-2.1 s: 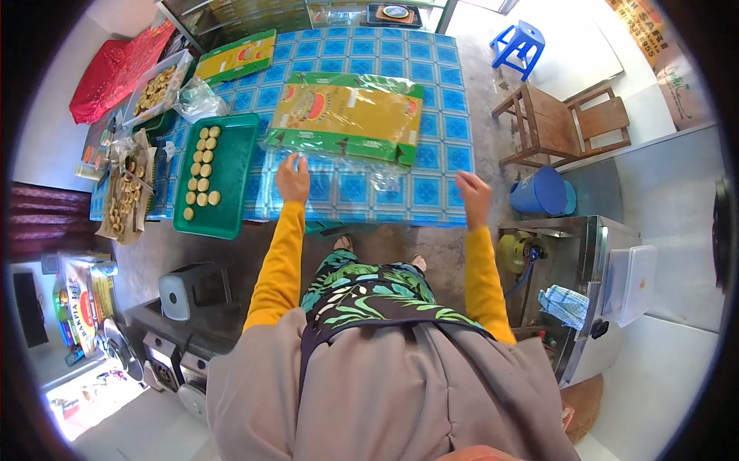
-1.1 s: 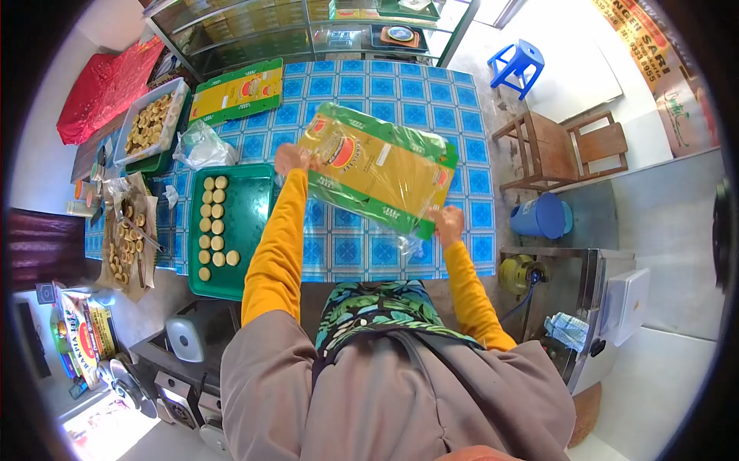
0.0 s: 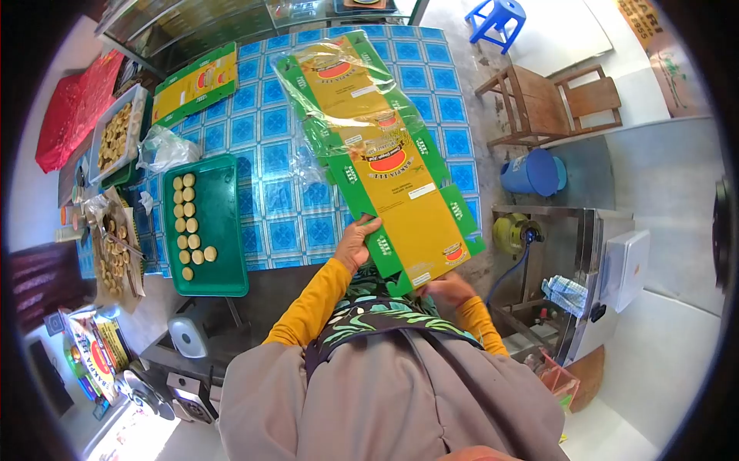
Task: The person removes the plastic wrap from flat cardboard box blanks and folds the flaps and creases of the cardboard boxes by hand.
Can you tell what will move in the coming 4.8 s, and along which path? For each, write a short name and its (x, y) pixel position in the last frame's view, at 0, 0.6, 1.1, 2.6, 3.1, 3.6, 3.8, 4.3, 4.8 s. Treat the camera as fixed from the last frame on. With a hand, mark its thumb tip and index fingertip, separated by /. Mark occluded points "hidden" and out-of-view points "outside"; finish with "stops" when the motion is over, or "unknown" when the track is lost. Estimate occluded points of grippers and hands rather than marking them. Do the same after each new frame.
green and yellow cardboard box blank: (402, 202) (503, 255) (363, 164) (328, 141) (323, 83) (334, 163) (331, 196) (321, 164) (334, 178)
green and yellow cardboard box blank: (402, 202) (503, 252) (363, 163) (329, 140) (326, 81) (335, 160) (332, 193) (323, 162) (335, 177)
left hand: (379, 218)/(382, 210) (470, 252)/(476, 235) (325, 189)/(324, 182) (289, 195)/(292, 184) (275, 177)/(273, 158) (248, 145)/(237, 130) (234, 161)/(256, 149) (264, 165)/(258, 146) (291, 175)/(277, 165)
right hand: (430, 284)/(420, 279) (567, 291)/(560, 263) (414, 218)/(410, 214) (375, 122)/(370, 124) (405, 88)/(398, 73) (386, 132)/(380, 109) (377, 159)/(365, 145) (385, 170)/(375, 147) (391, 165)/(395, 153)

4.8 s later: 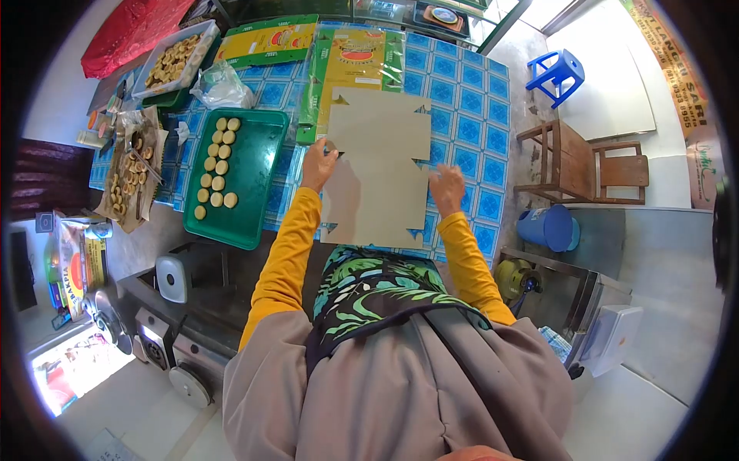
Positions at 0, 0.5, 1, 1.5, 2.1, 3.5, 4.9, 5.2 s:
green and yellow cardboard box blank: (375, 167) (387, 173) (448, 177) (443, 181) (445, 179) (446, 171) (448, 169) (453, 181)
green and yellow cardboard box blank: (375, 167) (385, 173) hidden hidden hidden (433, 239) stops
left hand: (335, 152)/(325, 139) (342, 179)/(336, 171) (406, 213)/(411, 186) (403, 244)/(411, 227) (402, 236)/(408, 228) (420, 220)/(416, 205) (418, 220)/(428, 198) (430, 186)/(428, 205)
right hand: (430, 173)/(437, 164) (428, 167)/(437, 155) (471, 212)/(481, 193) (452, 255)/(452, 237) (454, 252)/(459, 240) (464, 221)/(459, 204) (457, 231)/(459, 221) (481, 228)/(488, 219)

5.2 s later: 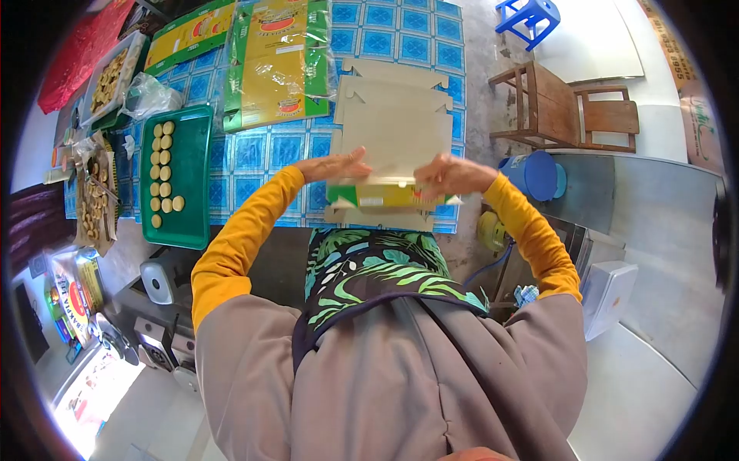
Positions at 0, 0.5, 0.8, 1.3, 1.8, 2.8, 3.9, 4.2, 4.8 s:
green and yellow cardboard box blank: (390, 143) (391, 129) (394, 131) (393, 132) (393, 131) (393, 168) (392, 157) (392, 154) (395, 166)
left hand: (361, 154)/(369, 173) (361, 166)/(353, 153) (353, 171)/(338, 143) (357, 169)/(331, 142) (330, 144)/(322, 137) (356, 207)/(350, 202) (373, 94)/(387, 67) (369, 92)/(383, 78) (416, 133)/(417, 105)
right hand: (426, 195)/(434, 183) (415, 117)/(416, 109) (369, 162)/(357, 142) (399, 142)/(394, 118) (439, 103)/(440, 97) (438, 151)/(424, 158) (450, 115)/(447, 90) (448, 116)/(438, 101) (439, 145)/(435, 114)

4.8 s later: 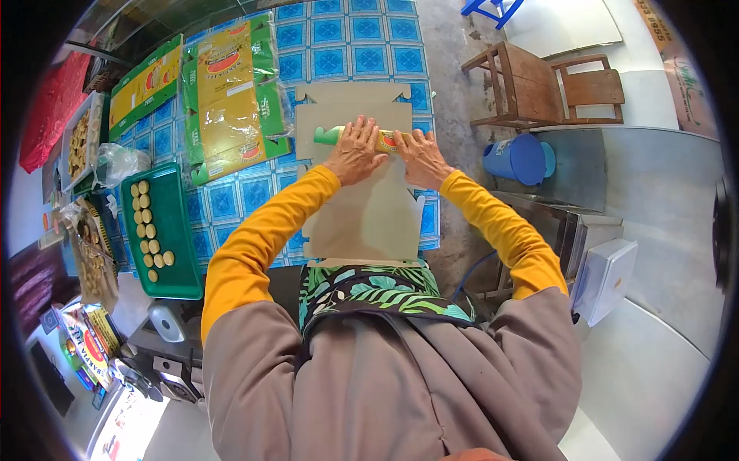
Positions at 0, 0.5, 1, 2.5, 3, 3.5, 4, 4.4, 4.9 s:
green and yellow cardboard box blank: (365, 194) (366, 195) (359, 204) (362, 224) (359, 220) (366, 185) (356, 176) (359, 185) (364, 188)
left hand: (381, 156)/(379, 125) (359, 157)/(353, 126) (340, 143)/(341, 137) (340, 230)/(329, 195) (360, 241)/(367, 199) (307, 136)/(310, 134) (305, 189)/(298, 176) (299, 198)/(279, 184) (301, 179)/(288, 178)
right hand: (408, 163)/(399, 132) (406, 155)/(406, 133) (397, 149)/(397, 143) (389, 214)/(389, 191) (425, 233)/(424, 230) (426, 191)/(426, 183) (355, 136)/(343, 106) (335, 157)/(320, 147) (334, 181)/(322, 160)

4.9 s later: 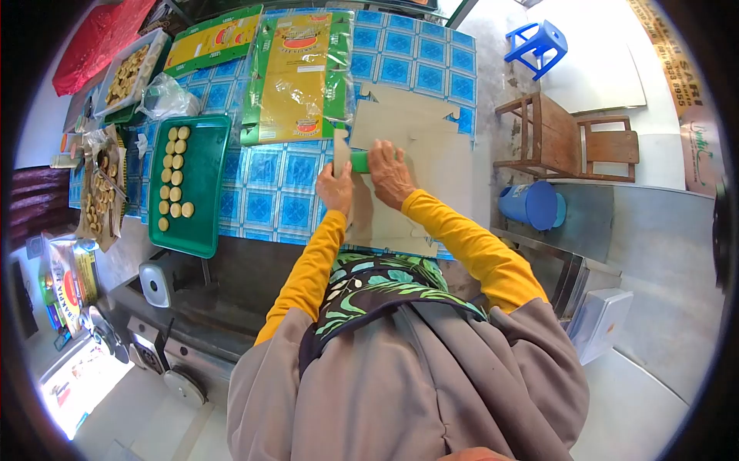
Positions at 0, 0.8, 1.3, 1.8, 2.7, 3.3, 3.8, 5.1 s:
green and yellow cardboard box blank: (406, 187) (400, 193) (401, 198) (396, 204) stops
left hand: (351, 164)/(337, 161) (329, 160)/(328, 153) (328, 158)/(330, 151) (321, 144)/(312, 141) (389, 181)/(401, 162) (413, 202)/(424, 179) (408, 205)/(422, 173) (440, 224)/(467, 193)
right hand: (380, 174)/(374, 152) (370, 148)/(368, 145) (352, 180)/(339, 166) (412, 143)/(404, 124) (404, 196)/(402, 178) (451, 175)/(447, 152) (437, 204)/(439, 185) (463, 212)/(471, 195)

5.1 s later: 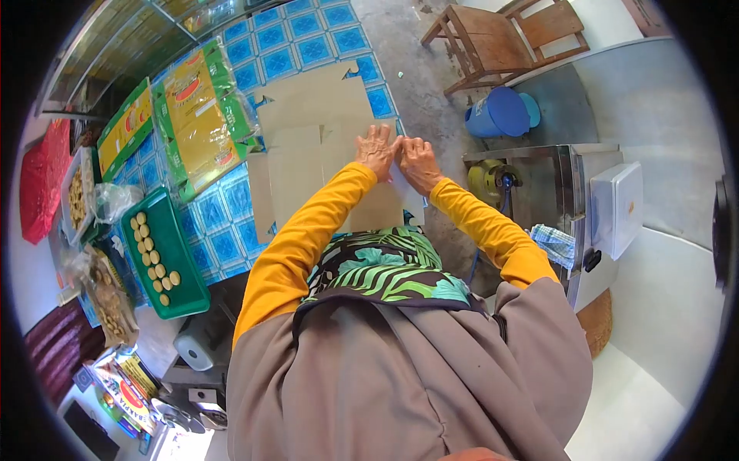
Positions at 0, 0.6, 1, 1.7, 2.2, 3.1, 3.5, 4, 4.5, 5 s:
green and yellow cardboard box blank: (333, 184) (334, 179) (372, 148) (348, 150) (356, 155) (353, 160) stops
left hand: (388, 180)/(400, 136) (339, 144)/(332, 114) (339, 109)/(341, 103) (353, 200)/(345, 187) (353, 177)/(341, 136) (319, 181)/(285, 150) (316, 178)/(281, 144) (319, 183)/(283, 154) (317, 186)/(286, 163) (313, 185)/(286, 163)
right hand: (407, 156)/(406, 137) (427, 191)/(428, 193) (442, 141)/(438, 138) (359, 118)/(345, 96) (359, 144)/(354, 132) (316, 127)/(303, 116) (315, 172)/(310, 140) (307, 140)/(300, 128) (293, 164)/(280, 154) (293, 158)/(284, 153)

